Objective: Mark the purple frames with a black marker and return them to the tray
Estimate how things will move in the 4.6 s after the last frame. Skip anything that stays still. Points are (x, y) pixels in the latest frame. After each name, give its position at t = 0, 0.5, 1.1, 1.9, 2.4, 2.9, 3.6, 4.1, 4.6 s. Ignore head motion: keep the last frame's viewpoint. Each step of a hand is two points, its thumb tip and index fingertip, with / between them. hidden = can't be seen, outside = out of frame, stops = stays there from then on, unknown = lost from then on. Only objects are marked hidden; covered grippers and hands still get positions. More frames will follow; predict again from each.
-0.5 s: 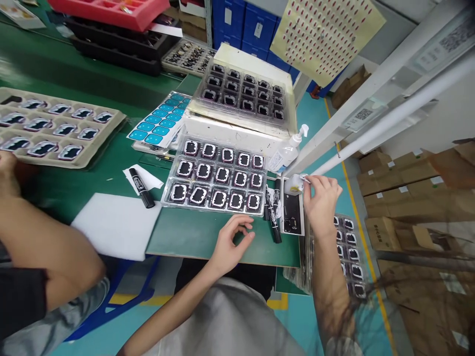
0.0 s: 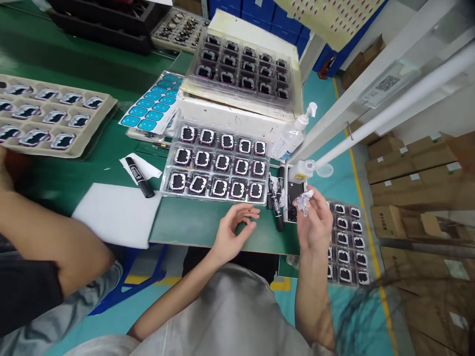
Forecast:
left hand: (256, 221)/(253, 209) (256, 222)/(253, 206) (251, 231)/(258, 202) (246, 230)/(254, 209) (242, 229)/(252, 212) (245, 225)/(246, 210) (256, 224)/(245, 211) (253, 223)/(244, 211) (253, 218)/(243, 209)

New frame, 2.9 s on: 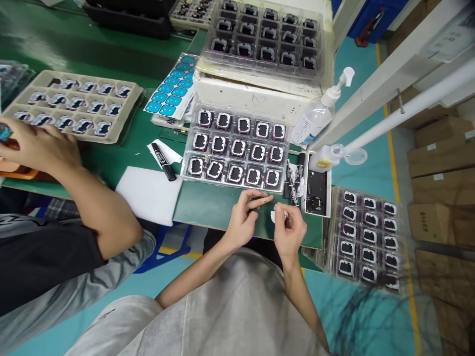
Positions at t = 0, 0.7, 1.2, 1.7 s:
left hand: (260, 213)/(261, 198) (271, 212)/(260, 199) (269, 211)/(259, 199) (268, 206)/(258, 197)
right hand: (277, 208)/(275, 207) (270, 212)/(276, 205) (270, 218)/(276, 210) (266, 217)/(277, 207)

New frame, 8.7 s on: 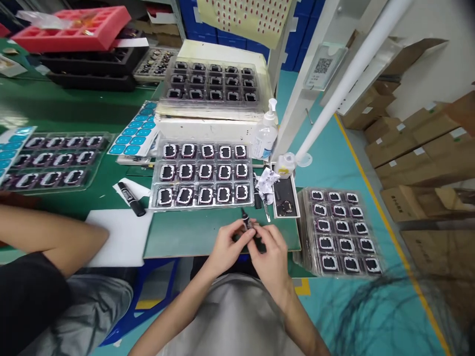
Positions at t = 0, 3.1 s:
black marker: (251, 228) (233, 234)
right hand: (253, 237)/(250, 229) (309, 230)/(299, 221)

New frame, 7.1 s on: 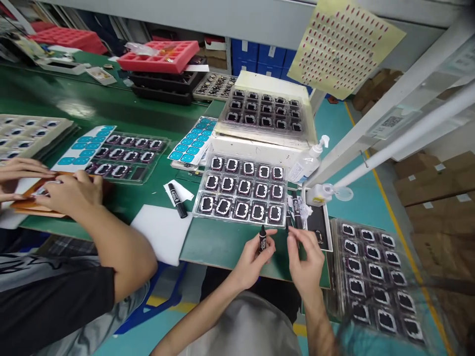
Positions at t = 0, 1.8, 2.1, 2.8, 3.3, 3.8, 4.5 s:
black marker: (263, 239) hidden (295, 265) (295, 264) (294, 264) (291, 269) (293, 270)
purple frame with white insert: (232, 165) (265, 241) stops
left hand: (275, 246)/(279, 233) (276, 253)/(270, 235) stops

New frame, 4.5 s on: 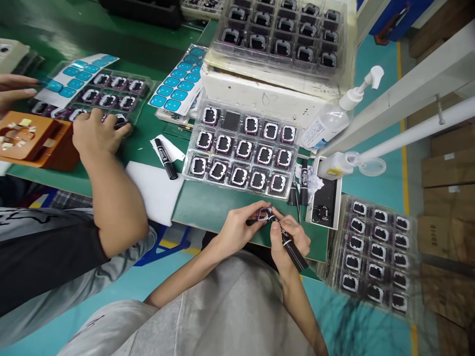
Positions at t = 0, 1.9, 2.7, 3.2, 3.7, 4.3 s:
black marker: (290, 246) hidden (297, 239) (297, 243) (296, 248) (293, 253)
purple frame with white insert: (263, 215) (230, 116) stops
purple frame with white insert: (251, 126) (251, 126) (254, 121) (270, 210) (271, 215) (270, 217)
left hand: (265, 220)/(270, 206) (233, 124)/(235, 109) (255, 130)/(257, 117) (276, 223)/(274, 202) (271, 223)/(278, 209) (270, 222)/(277, 208)

